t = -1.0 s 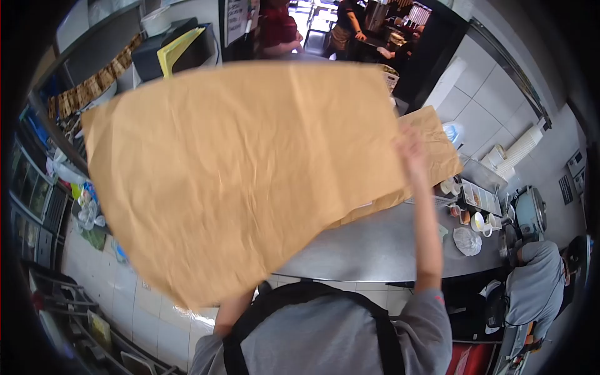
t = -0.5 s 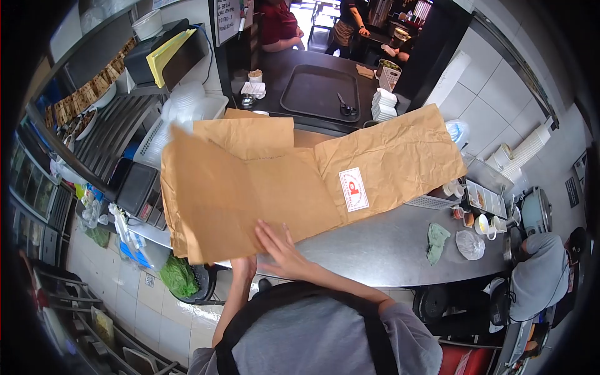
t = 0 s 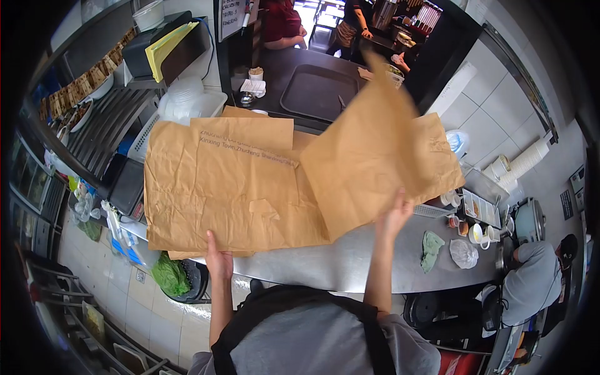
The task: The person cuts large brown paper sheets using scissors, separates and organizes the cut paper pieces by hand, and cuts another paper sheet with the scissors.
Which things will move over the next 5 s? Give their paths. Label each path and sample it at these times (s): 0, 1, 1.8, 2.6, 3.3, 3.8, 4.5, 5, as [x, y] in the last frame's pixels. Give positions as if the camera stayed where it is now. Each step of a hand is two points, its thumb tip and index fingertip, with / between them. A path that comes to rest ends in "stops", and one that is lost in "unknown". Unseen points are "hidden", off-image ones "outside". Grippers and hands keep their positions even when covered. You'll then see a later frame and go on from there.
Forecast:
large brown paper sheet with printed text: [309, 192] [313, 184] [314, 183] [311, 194] [316, 195] [330, 183] stops
black-handled scissors: [342, 101] [342, 101] [345, 101] [394, 161] [374, 221] [355, 223] [365, 219] [376, 230]
left hand: [207, 232]/[215, 223] [204, 234]/[209, 229] [247, 242]/[254, 241] [317, 165]/[316, 152] [314, 153]/[312, 149] [315, 136]/[317, 130] [322, 144]/[327, 143] [323, 139]/[328, 133]
right hand: [397, 192]/[399, 186] [405, 155]/[421, 149] [345, 111]/[353, 109] [383, 178]/[380, 177] [346, 226]/[357, 219] [338, 221]/[350, 219] [346, 216]/[361, 218] [356, 237]/[359, 236]

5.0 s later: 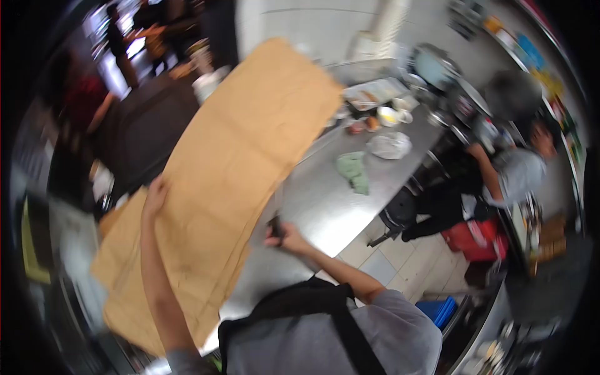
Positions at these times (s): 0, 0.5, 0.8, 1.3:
large brown paper sheet with printed text: [214, 202] [210, 206] [207, 205] [209, 217]
black-handled scissors: [277, 221] [279, 247] [277, 246] [273, 249]
left hand: [170, 183]/[170, 172] [172, 179]/[175, 176] [173, 180]/[170, 174] [245, 247]/[229, 230]
right hand: [267, 241]/[270, 235] [281, 257]/[299, 257] [279, 257]/[299, 254] [274, 256]/[293, 260]

